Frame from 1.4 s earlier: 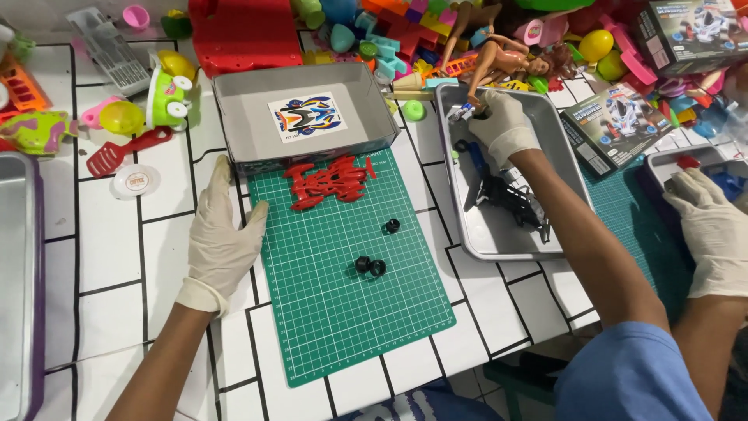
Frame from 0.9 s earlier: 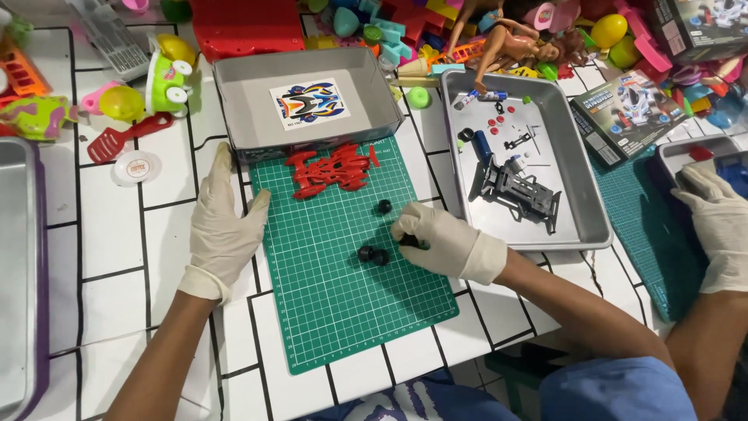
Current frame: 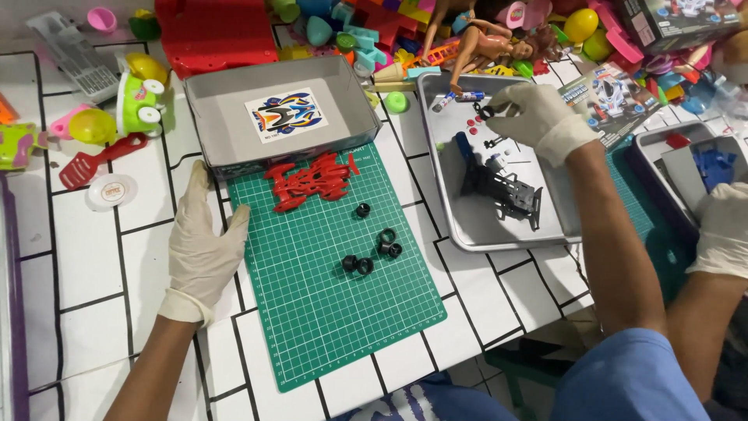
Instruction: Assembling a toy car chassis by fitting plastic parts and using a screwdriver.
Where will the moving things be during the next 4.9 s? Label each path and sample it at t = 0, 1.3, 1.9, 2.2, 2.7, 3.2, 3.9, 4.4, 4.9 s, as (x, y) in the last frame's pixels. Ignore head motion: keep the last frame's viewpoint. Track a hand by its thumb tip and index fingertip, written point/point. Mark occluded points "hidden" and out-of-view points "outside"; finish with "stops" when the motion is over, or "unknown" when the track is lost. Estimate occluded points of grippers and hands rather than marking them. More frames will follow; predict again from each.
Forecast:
black toy car chassis: (503, 189) (503, 189) (550, 142) (512, 151) (505, 157) stops
black toy tire: (484, 112) (546, 134) (505, 154) (484, 165) (449, 183) (362, 205) (350, 208) stops
black toy tire: (387, 237) (387, 237) (387, 237) (387, 237) (387, 237) (387, 237) (384, 240) (384, 227) (372, 206)
left hand: (245, 210)/(199, 166) (245, 205)/(195, 162) (246, 204)/(196, 160) (244, 204)/(196, 160) (242, 199)/(220, 168) stops
right hand: (490, 133)/(488, 108) (544, 145)/(541, 136) (589, 133)/(578, 127) (552, 158)/(547, 150) (455, 199)/(447, 179) (372, 212)/(371, 196) (380, 245)/(374, 236) (384, 227)/(371, 217) (393, 256)/(386, 243)

